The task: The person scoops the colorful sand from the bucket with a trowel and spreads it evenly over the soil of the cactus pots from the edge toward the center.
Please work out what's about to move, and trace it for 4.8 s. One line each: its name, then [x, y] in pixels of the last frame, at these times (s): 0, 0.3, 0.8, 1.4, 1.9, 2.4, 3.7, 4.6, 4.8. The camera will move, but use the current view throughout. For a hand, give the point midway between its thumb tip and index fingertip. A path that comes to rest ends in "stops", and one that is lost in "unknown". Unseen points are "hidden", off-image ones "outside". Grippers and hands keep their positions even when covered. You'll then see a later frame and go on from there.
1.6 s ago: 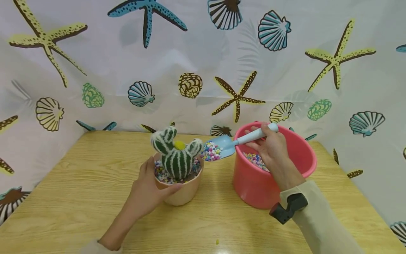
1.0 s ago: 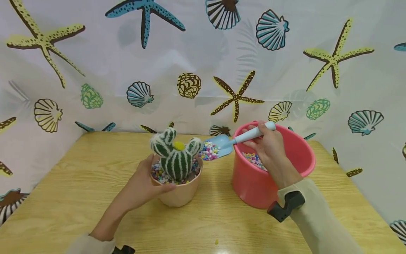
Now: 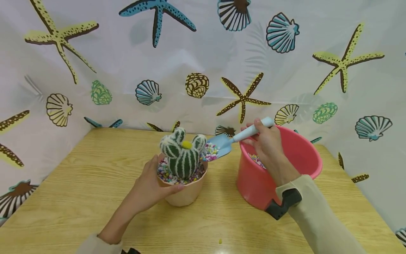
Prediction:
light blue plastic trowel: [233, 140] [231, 139] [229, 136] [226, 138] [232, 139] [237, 140] [256, 136] [281, 135] [285, 136]
left hand: [166, 163] [166, 163] [165, 163] [165, 163] [168, 162] [167, 161] [170, 163] [190, 186] [205, 184]
right hand: [240, 119] [234, 118] [232, 112] [227, 116] [238, 118] [247, 118] [266, 115] [288, 114] [289, 114]

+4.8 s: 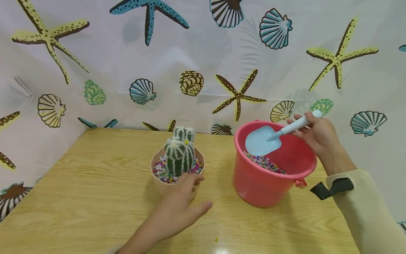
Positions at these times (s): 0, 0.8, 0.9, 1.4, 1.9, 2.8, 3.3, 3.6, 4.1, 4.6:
light blue plastic trowel: [280, 133] [285, 140] [284, 141] [281, 144] [273, 143] [272, 145] [271, 146] [275, 142] [279, 138] [280, 135]
left hand: [199, 183] [228, 151] [230, 150] [233, 146] stops
right hand: [284, 111] [278, 117] [276, 117] [268, 123] [268, 122] [265, 121] [271, 123] [276, 122] [284, 120] [287, 120]

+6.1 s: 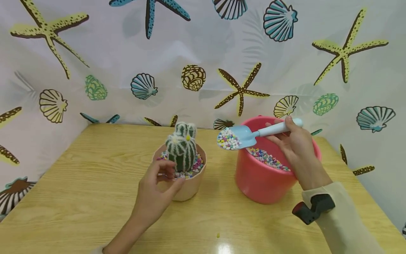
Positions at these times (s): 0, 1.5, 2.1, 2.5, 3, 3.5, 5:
light blue plastic trowel: [256, 134] [235, 136] [235, 139] [233, 138] [225, 136] [218, 133] [285, 127]
left hand: [173, 166] [159, 159] [161, 159] [162, 159] [160, 160] [160, 160] [163, 159]
right hand: [268, 116] [245, 116] [244, 117] [239, 117] [227, 112] [217, 107] [291, 102]

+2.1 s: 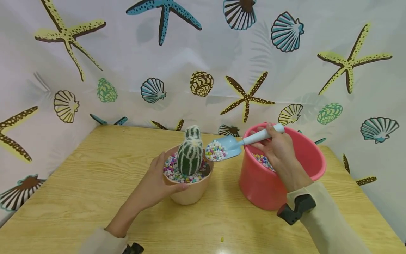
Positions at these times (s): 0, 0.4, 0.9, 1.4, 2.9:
light blue plastic trowel: [241, 143] [240, 142] [232, 140] [225, 137] [291, 134]
right hand: [250, 122] [246, 122] [235, 118] [225, 113] [298, 109]

